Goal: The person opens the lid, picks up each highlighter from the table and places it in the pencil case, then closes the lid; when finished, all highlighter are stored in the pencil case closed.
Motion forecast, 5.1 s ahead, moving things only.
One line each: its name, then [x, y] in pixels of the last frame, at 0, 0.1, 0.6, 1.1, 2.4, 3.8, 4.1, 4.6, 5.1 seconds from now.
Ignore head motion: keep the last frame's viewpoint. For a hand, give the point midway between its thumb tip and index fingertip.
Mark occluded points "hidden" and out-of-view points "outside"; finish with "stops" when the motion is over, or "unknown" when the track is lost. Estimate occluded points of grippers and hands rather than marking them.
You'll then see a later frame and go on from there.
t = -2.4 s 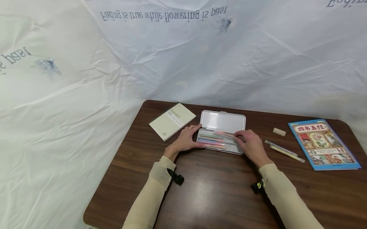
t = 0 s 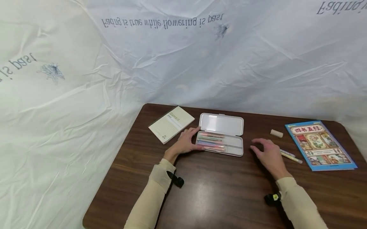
yellow highlighter: [288, 156] [288, 156] [288, 156] [284, 156] [249, 143] [214, 136] stops
right hand: [255, 145] [264, 148] [295, 160] [296, 163] [258, 147] [224, 139] [224, 138] [226, 138] [248, 141]

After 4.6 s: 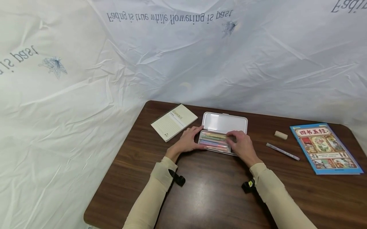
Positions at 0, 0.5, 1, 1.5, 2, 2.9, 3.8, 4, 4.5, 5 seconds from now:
purple highlighter: [283, 151] [283, 151] [283, 151] [282, 151] [281, 152] [275, 148] [229, 134] [221, 134] [216, 135] [216, 135]
right hand: [229, 138] [251, 141] [284, 153] [296, 158] [296, 158] [289, 154] [239, 138] [233, 139] [226, 141] [225, 141]

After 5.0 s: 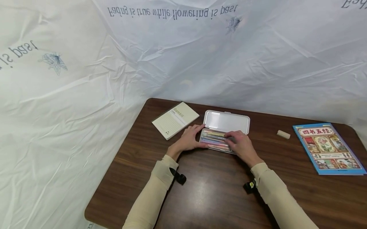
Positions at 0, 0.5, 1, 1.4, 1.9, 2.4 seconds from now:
white hinged pencil case: [225, 132] [225, 132] [225, 133] [226, 133] [225, 140] [225, 141]
right hand: [227, 140] [237, 130] [248, 119] [249, 120] [251, 138] [246, 143]

